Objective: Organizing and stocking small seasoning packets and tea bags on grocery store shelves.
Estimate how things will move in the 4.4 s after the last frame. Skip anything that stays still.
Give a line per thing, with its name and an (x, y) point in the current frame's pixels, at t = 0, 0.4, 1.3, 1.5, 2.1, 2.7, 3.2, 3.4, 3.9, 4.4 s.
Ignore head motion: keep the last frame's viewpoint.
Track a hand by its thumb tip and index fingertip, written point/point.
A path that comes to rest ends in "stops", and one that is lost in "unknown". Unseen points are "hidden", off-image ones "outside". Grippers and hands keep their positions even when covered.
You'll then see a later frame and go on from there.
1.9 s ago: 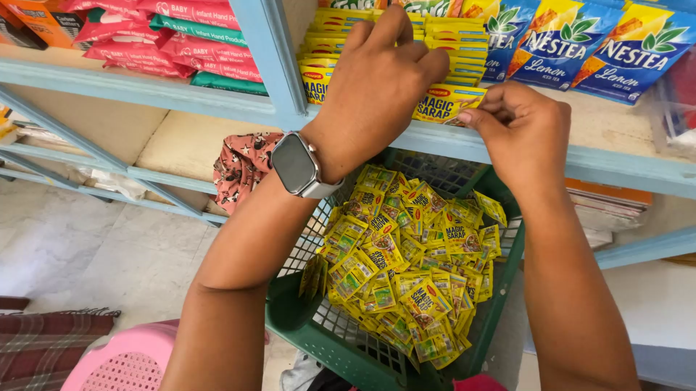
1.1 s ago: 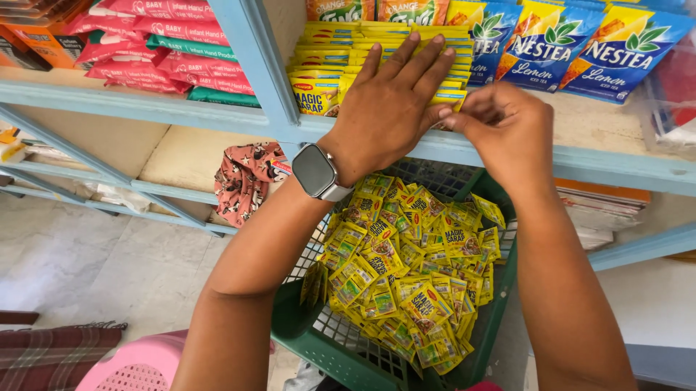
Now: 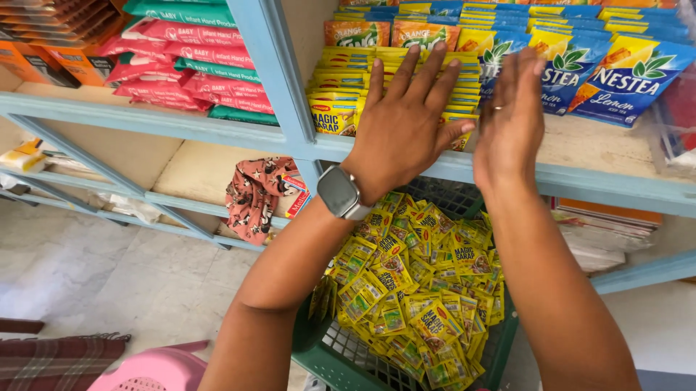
yellow Magic Sarap seasoning packet: hidden hidden (456, 247) (501, 231) (504, 80) (500, 84) stops
left hand: (472, 123)/(449, 63) (453, 232)/(453, 221) (445, 255)/(452, 246) (477, 221)/(496, 220) (509, 50)/(510, 49) (510, 47)/(512, 43) (503, 46)/(509, 39) (497, 45)/(506, 38) (504, 265)/(518, 241) (411, 240)/(424, 226)
right hand: (546, 69)/(517, 49) (535, 217)/(534, 190) (466, 253)/(472, 243) (519, 232)/(527, 228) (541, 82)/(544, 79) (502, 121)/(510, 101) (503, 119)/(512, 102) (510, 109)/(516, 100) (578, 164)/(576, 169) (453, 246)/(455, 243)

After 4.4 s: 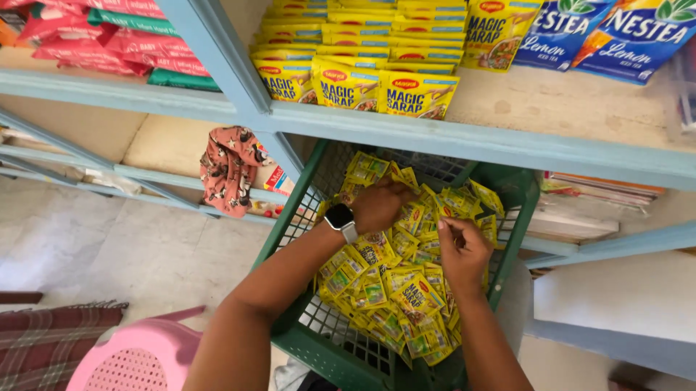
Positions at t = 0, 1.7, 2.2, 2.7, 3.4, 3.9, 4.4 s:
left hand: (399, 215)/(413, 200) outside unknown
right hand: (441, 223)/(444, 220) (537, 39)/(543, 35) (533, 38)/(546, 15) (527, 40)/(542, 18) (506, 57)/(538, 38) (507, 54)/(538, 35) (509, 58)/(536, 41)

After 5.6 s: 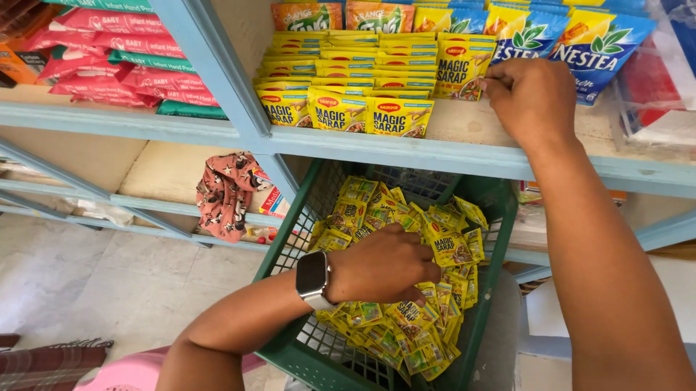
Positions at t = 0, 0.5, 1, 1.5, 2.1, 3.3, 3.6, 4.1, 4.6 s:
yellow Magic Sarap seasoning packet: hidden hidden hidden (426, 288) (497, 243) (472, 81) (472, 81) (472, 80) (483, 84)
left hand: (418, 309)/(432, 284) (401, 290)/(410, 270) (391, 288)/(397, 274) (408, 292)/(404, 282) (436, 256)/(464, 256) (472, 33)/(472, 31) (476, 37)/(474, 35) (476, 36)/(474, 35) (484, 51)/(493, 44)
right hand: (480, 82)/(489, 77) (504, 70)/(508, 66) (409, 255)/(410, 251) (428, 301)/(434, 282) (503, 255)/(515, 246) (493, 108)/(504, 93) (491, 116)/(494, 100) (487, 118)/(491, 103) (486, 116)/(495, 108)

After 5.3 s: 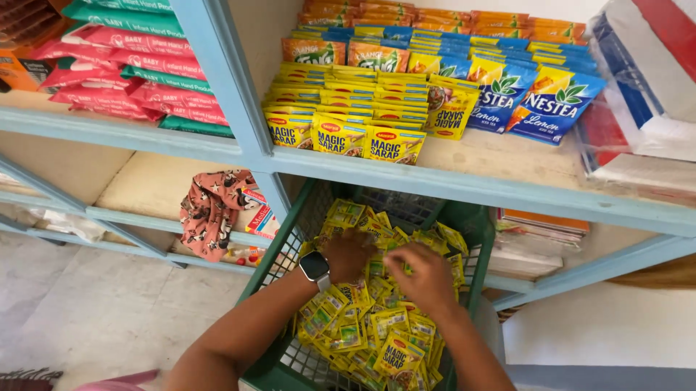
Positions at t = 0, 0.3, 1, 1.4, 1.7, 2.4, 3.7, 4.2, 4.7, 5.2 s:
yellow Magic Sarap seasoning packet: hidden hidden hidden (396, 275) (424, 274) (456, 282) (461, 124) stops
left hand: (362, 282)/(378, 256) (363, 286)/(368, 266) (360, 318)/(367, 297) (384, 290)/(390, 275) (411, 286)/(397, 269) (441, 269)/(476, 277) (463, 91)/(469, 88) (465, 89)/(468, 71) (465, 94)/(468, 78) (465, 104)/(467, 79)
right hand: (395, 255)/(397, 251) (382, 294)/(385, 285) (379, 300)/(386, 278) (400, 291)/(402, 264) (436, 292)/(442, 282) (470, 294)/(485, 263) (467, 144)/(478, 138) (465, 141)/(473, 129) (464, 141)/(473, 126) (468, 138)/(473, 122)

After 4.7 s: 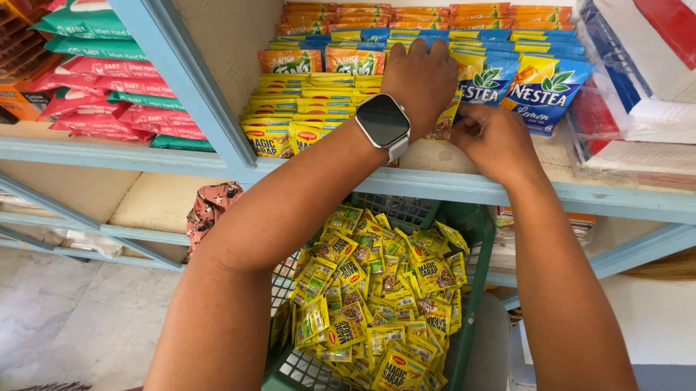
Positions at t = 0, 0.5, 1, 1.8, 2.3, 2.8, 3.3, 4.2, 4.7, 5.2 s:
yellow Magic Sarap seasoning packet: (444, 117) (445, 117) (440, 117) (412, 114) stops
yellow Magic Sarap seasoning packet: hidden hidden hidden hidden (389, 301) (406, 292) (456, 136) (439, 125) stops
left hand: (442, 88)/(443, 70) (442, 98)/(443, 72) (432, 81)/(436, 61) (376, 326)/(391, 304) (373, 323)/(372, 311) (384, 287)/(383, 278) (436, 101)/(443, 97) (434, 80)/(434, 77) (429, 82)/(431, 79) (425, 80)/(427, 78)
right hand: (445, 136)/(454, 120) (448, 132)/(453, 116) (447, 131)/(459, 117) (396, 272)/(394, 262) (396, 320)/(392, 305) (421, 298)/(424, 287) (469, 137)/(488, 131) (441, 147)/(462, 134) (443, 140)/(462, 136) (449, 132)/(468, 127)

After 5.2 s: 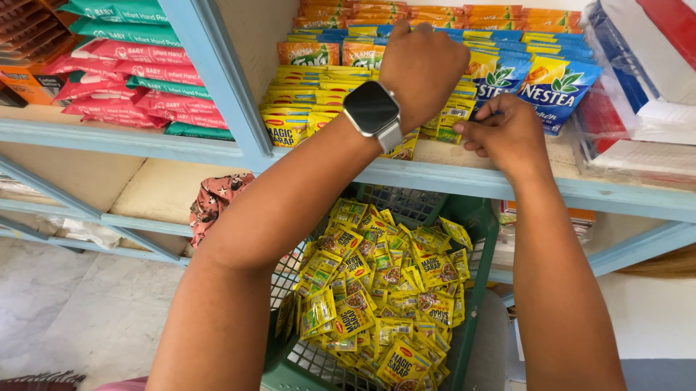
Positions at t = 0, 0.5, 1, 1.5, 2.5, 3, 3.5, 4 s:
yellow Magic Sarap seasoning packet: hidden hidden hidden (433, 281) (442, 120) stops
left hand: (441, 73)/(442, 70) (401, 287)/(402, 282) (392, 265)/(401, 260) (418, 278)/(422, 274) (449, 86)/(445, 92) unknown
right hand: (460, 125)/(479, 121) (445, 237)/(451, 237) (425, 278)/(428, 272) (445, 279)/(434, 264) unknown

